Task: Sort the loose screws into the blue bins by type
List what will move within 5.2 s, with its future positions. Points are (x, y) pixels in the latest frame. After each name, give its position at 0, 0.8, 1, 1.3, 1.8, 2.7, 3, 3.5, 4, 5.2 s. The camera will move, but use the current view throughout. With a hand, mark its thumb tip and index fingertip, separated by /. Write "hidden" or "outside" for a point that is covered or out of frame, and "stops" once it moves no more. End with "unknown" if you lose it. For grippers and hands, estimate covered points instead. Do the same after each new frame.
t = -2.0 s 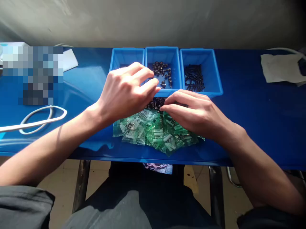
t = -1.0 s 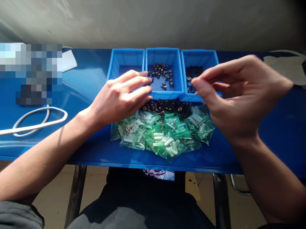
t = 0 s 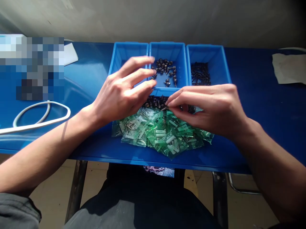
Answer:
thin black screw: (165, 107) (167, 102) (186, 82) (198, 80) hidden hidden hidden hidden hidden hidden
left hand: (151, 93)/(158, 86) (158, 104)/(162, 100) (151, 89)/(155, 90) (149, 91)/(156, 81) (148, 92)/(153, 86) (148, 92)/(153, 87) (148, 91)/(152, 87) (148, 91)/(153, 87) stops
right hand: (173, 103)/(171, 111) (173, 107)/(165, 103) (173, 106)/(165, 86) (183, 93)/(179, 85) (171, 107)/(167, 111) (182, 92)/(175, 74) (168, 112)/(159, 111) (160, 119)/(154, 99) (171, 108)/(158, 105) (217, 58)/(213, 46)

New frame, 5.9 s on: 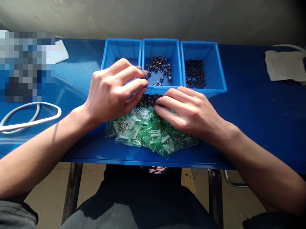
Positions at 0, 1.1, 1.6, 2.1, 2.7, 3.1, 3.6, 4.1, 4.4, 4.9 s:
right hand: (160, 107)/(160, 109) (166, 105)/(157, 104) (167, 95)/(165, 98) (161, 107)/(154, 105) (159, 103)/(154, 110) (173, 85)/(163, 75) (161, 107)/(152, 105) (159, 104)/(155, 105) (160, 108)/(155, 112) (169, 100)/(157, 97)

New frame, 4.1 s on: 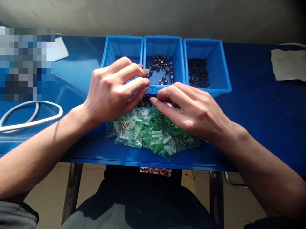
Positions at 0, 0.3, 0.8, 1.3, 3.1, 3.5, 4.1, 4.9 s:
empty blue plastic bin: (123, 54) (123, 54) (123, 54) (123, 54) (116, 46) (115, 45) (124, 52) (124, 52)
left hand: (144, 91)/(149, 85) (145, 91)/(147, 85) (145, 85)/(148, 89) (144, 88)/(148, 85) (125, 65)/(138, 60) (122, 62)/(134, 57) (144, 88)/(147, 76) (143, 89)/(148, 82)
right hand: (160, 104)/(156, 104) (162, 109)/(157, 112) (171, 100)/(159, 97) (161, 106)/(160, 109) unknown

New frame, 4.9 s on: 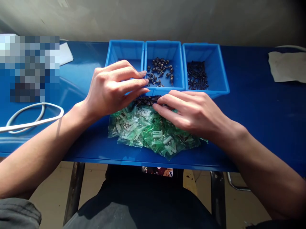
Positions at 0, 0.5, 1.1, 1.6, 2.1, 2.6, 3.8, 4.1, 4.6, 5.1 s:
thin black screw: hidden hidden (160, 100) (159, 99) (168, 94) hidden hidden hidden hidden hidden
left hand: (144, 91)/(149, 84) (147, 93)/(152, 80) (150, 102)/(157, 103) (152, 101)/(159, 98) (151, 98)/(155, 96) (146, 93)/(151, 84) (146, 91)/(149, 85) (146, 92)/(150, 86) (156, 105)/(164, 97) (152, 108)/(164, 107)
right hand: (163, 106)/(158, 107) (167, 104)/(158, 103) (166, 99)/(157, 103) (168, 98)/(162, 99) (180, 91)/(176, 96) (184, 103)/(172, 108) (192, 106)/(177, 109) (182, 103)/(173, 106) (174, 101)/(166, 109) (167, 102)/(149, 103)

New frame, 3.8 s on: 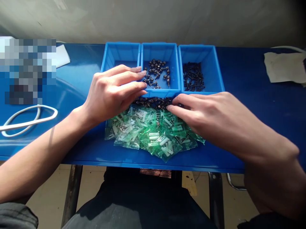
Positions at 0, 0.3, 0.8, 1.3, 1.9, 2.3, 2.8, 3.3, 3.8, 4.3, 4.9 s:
thin black screw: hidden hidden (159, 107) (158, 105) (173, 88) hidden hidden hidden hidden hidden hidden
thin black screw: hidden hidden hidden hidden hidden hidden hidden (159, 105) (158, 103) (159, 99) (171, 90)
left hand: (142, 93)/(146, 87) (142, 93)/(147, 88) (152, 107)/(159, 99) (148, 110)/(160, 109) (150, 104)/(161, 96) (143, 96)/(150, 91) (144, 96)/(149, 88) (155, 113)/(158, 105) (154, 105)/(161, 106) (152, 111)/(155, 100) (155, 110)/(157, 103)
right hand: (188, 107)/(174, 111) (178, 105)/(170, 108) (169, 103)/(161, 112) (163, 104)/(144, 105) (184, 87)/(177, 89) (193, 111)/(179, 113) (181, 108)/(177, 116) (164, 105)/(158, 108) (161, 103)/(153, 107) (168, 100)/(160, 104) (182, 86)/(177, 84)

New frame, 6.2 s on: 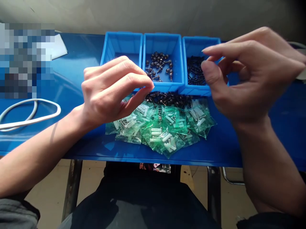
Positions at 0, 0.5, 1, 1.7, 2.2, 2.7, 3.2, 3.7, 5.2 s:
thin black screw: hidden hidden (171, 96) (165, 97) (164, 96) hidden hidden hidden hidden
left hand: (150, 91)/(152, 86) (148, 92)/(148, 87) (146, 91)/(148, 87) (155, 107)/(164, 99) (151, 101)/(158, 98) (146, 87)/(152, 72) (145, 86)/(146, 82) (145, 88)/(147, 82) (144, 89)/(148, 81)
right hand: (203, 68)/(198, 59) (180, 101)/(172, 106) (175, 96)/(169, 100) (166, 98)/(161, 106) (169, 97)/(163, 98) (198, 76)/(194, 70) (167, 103)/(159, 102) (188, 78)/(178, 70) (208, 57)/(200, 46)

